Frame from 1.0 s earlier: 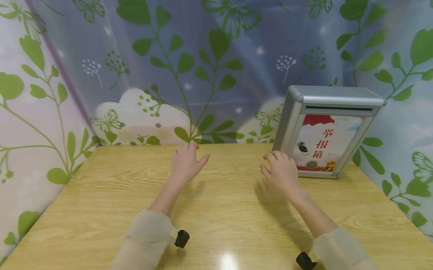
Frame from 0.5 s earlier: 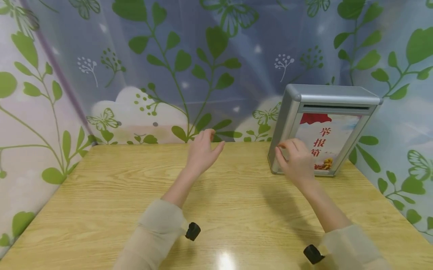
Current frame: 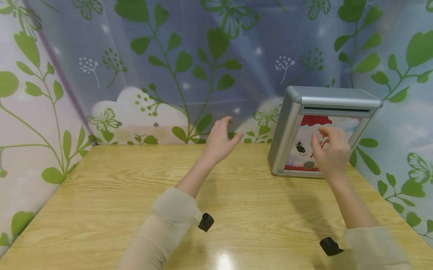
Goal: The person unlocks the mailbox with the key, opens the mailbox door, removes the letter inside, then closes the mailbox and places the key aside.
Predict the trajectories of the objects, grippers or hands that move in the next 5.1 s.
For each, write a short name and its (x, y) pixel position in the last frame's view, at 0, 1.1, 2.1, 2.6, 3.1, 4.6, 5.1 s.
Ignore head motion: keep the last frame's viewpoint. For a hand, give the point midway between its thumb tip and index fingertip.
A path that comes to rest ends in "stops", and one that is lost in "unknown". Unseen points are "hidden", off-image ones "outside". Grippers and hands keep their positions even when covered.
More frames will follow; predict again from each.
silver mailbox with red printed door: (321, 133) (321, 133) (322, 134) (321, 134) (321, 135) (303, 133) (292, 131)
black-headed key: (301, 149) (301, 149) (301, 149) (299, 149) (300, 150) (282, 147) (270, 146)
left hand: (236, 126) (280, 112) (291, 110) (287, 111) (285, 111) (267, 108) (254, 107)
right hand: (313, 132) (352, 134) (348, 138) (343, 135) (343, 134) (327, 132) (316, 131)

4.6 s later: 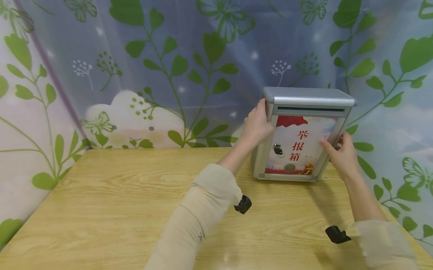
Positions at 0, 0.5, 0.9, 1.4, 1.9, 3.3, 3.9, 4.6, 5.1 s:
silver mailbox with red printed door: (299, 137) (288, 135) (275, 135) (257, 138) (246, 140) (221, 144) stops
black-headed key: (278, 151) (267, 151) (253, 150) (236, 154) (224, 156) (199, 162) stops
left hand: (263, 112) (250, 111) (237, 110) (220, 114) (207, 115) (182, 120) (179, 121) (182, 113) (196, 106)
right hand: (324, 136) (312, 135) (299, 133) (282, 135) (273, 135) (249, 141) (247, 140) (247, 141) (250, 146)

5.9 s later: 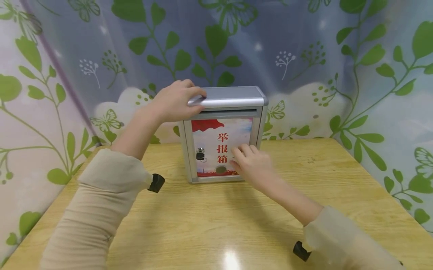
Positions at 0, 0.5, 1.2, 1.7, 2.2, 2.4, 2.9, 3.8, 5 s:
right hand: (231, 156) (206, 159) (198, 155) stops

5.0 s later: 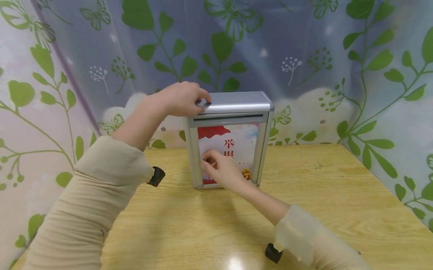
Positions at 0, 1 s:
black-headed key: (209, 163) (246, 197)
right hand: (203, 161) (243, 193)

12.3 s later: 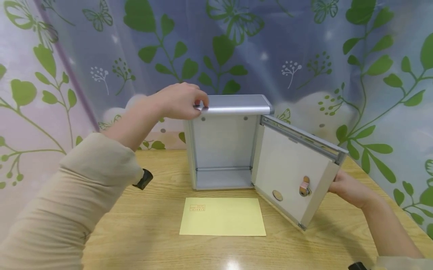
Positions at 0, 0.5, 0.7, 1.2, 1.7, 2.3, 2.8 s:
black-headed key: hidden hidden hidden (284, 205) (254, 201) (223, 186) (213, 177)

